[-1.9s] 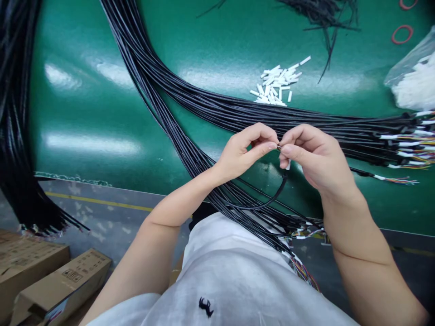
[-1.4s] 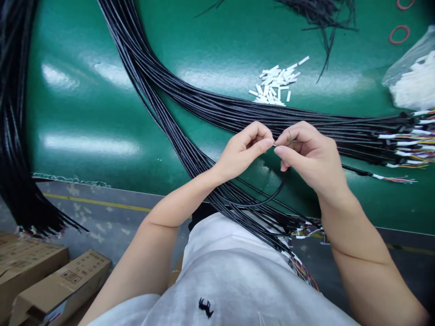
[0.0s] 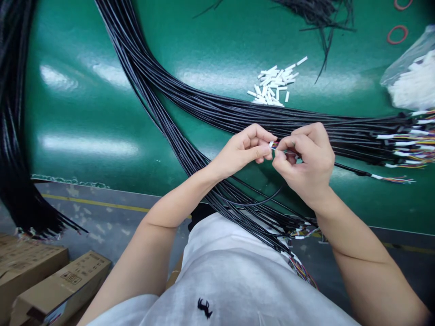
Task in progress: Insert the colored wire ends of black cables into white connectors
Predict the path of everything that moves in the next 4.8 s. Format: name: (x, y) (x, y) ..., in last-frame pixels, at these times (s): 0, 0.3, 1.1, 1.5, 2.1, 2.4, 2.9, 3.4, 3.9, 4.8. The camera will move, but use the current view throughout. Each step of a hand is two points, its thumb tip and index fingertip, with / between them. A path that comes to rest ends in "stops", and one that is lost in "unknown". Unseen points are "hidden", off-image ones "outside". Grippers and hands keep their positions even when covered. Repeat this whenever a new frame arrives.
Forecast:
small white connector: (271, 145) (271, 143) (273, 139) (270, 140) (271, 142) (270, 145) (271, 144) (266, 138) (268, 140) (268, 144)
left hand: (281, 149)/(272, 141) (280, 147)/(272, 139) (277, 145)/(266, 146) (275, 139)/(276, 136) (276, 140)/(274, 138) (278, 144)/(272, 142) (277, 145)/(275, 141) (272, 141)/(270, 134) (276, 145)/(270, 136) (279, 158)/(270, 142)
right hand: (279, 150)/(277, 155) (277, 148)/(278, 149) (278, 149)/(276, 153) (278, 150)/(276, 153) (281, 146)/(277, 151) (277, 149)/(275, 153) (278, 148)/(276, 152) (281, 143)/(279, 144) (283, 142)/(275, 144) (280, 146)/(274, 149)

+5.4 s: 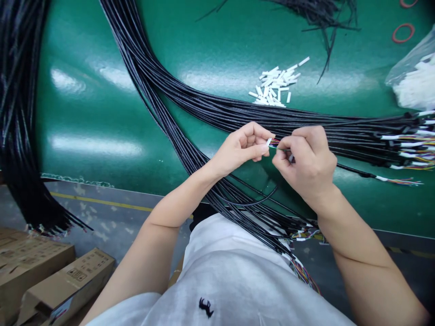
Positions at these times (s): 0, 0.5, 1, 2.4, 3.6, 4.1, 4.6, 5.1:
right hand: (286, 147)/(277, 148) (281, 147)/(275, 148) (279, 146)/(274, 147) (277, 148)/(271, 148) (284, 148)/(272, 148) (280, 147)/(272, 146) (279, 148)/(276, 148) (283, 149)/(276, 151)

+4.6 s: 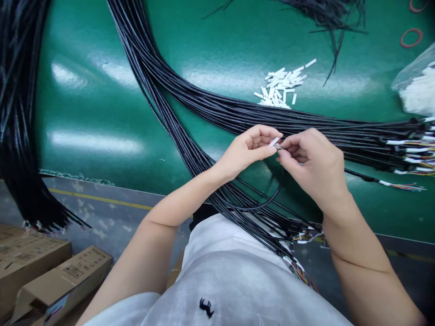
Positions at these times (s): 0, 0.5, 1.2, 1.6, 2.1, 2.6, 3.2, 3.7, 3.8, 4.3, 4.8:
black cable with colored wire ends: (267, 203) (269, 204) (270, 205) (272, 203) (270, 205) (271, 204) (270, 204) (267, 208) (268, 210) (287, 223) hidden
small white connector: (274, 142) (274, 142) (277, 146) (276, 150) (278, 150) (278, 153) (278, 152) (275, 150) (273, 150) (336, 240) hidden
left hand: (283, 148)/(279, 136) (283, 149)/(280, 139) (284, 157)/(281, 143) (284, 166)/(277, 146) (284, 161)/(278, 147) (285, 167)/(277, 149) (285, 162)/(278, 148) (283, 159)/(275, 146) (281, 156)/(272, 146) (277, 234)/(283, 222) (258, 153)/(259, 143)
right hand: (283, 150)/(281, 150) (288, 151)/(281, 153) (289, 151)/(287, 157) (287, 151)/(282, 159) (289, 153)/(284, 162) (287, 153)/(283, 161) (289, 154)/(284, 166) (284, 155)/(282, 162) (283, 157)/(282, 163) (331, 234)/(325, 234) (356, 225)/(333, 211)

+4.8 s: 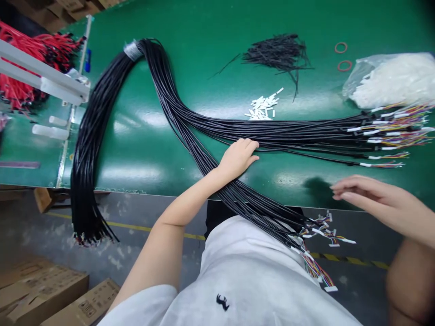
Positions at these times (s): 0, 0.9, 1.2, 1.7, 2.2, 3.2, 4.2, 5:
black cable with colored wire ends: hidden (303, 173) (298, 130) (282, 179) (273, 193) (267, 188) stops
left hand: (256, 156)/(256, 149) (284, 175)/(287, 170) (286, 141)/(292, 139) (265, 177)/(269, 180) (261, 200)/(261, 205) (263, 128)/(266, 138) (246, 118)/(248, 116) (267, 143)/(265, 141)
right hand: (342, 196)/(330, 195) (401, 169)/(385, 153) (327, 197)/(313, 200) (338, 197)/(320, 179) (289, 149)/(286, 161) (264, 140)/(262, 142) (267, 141)/(270, 144) (272, 143)/(271, 146)

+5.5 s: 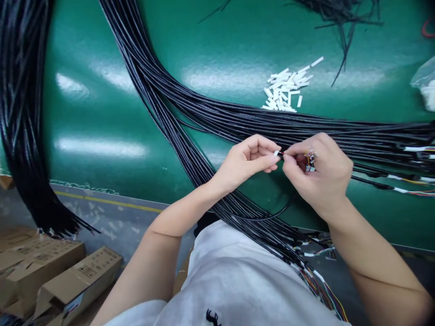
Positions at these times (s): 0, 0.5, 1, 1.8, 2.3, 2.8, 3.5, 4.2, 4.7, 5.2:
small white connector: (276, 154) (277, 158) (272, 148) (282, 154) hidden hidden hidden (280, 146) (283, 156) (283, 157)
left hand: (289, 159)/(277, 151) (291, 164)/(279, 156) (279, 152)/(278, 145) (291, 152)/(285, 150) (293, 153)/(279, 157) (294, 148)/(272, 157) (294, 151)/(272, 158) (294, 155)/(274, 162) (291, 156)/(288, 153) (293, 161)/(288, 155)
right hand: (291, 152)/(287, 161) (288, 156)/(284, 165) (308, 130)/(300, 136) (286, 160)/(292, 158) (304, 140)/(292, 147) (309, 139)/(311, 147) (283, 161)/(286, 155) (288, 159)/(287, 159) (292, 160)/(295, 166) (293, 156)/(293, 164)

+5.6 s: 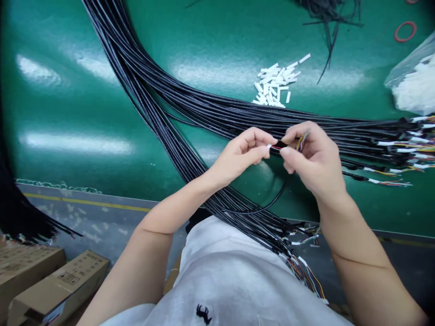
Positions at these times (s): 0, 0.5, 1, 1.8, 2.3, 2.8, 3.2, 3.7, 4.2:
left hand: (277, 150)/(274, 146) (265, 148)/(270, 145) (273, 149)/(276, 148) (271, 147)/(274, 145) (271, 147)/(275, 144) (273, 145)/(274, 142) (277, 145)/(276, 143) (280, 148)/(275, 146) (282, 148)/(269, 145)
right hand: (281, 148)/(284, 147) (287, 143)/(297, 144) (282, 148)/(292, 148) (282, 144)/(285, 143) (291, 144)/(288, 146) (283, 144)/(281, 145) (276, 143)/(281, 148) (286, 140)/(285, 142) (283, 143)/(280, 143)

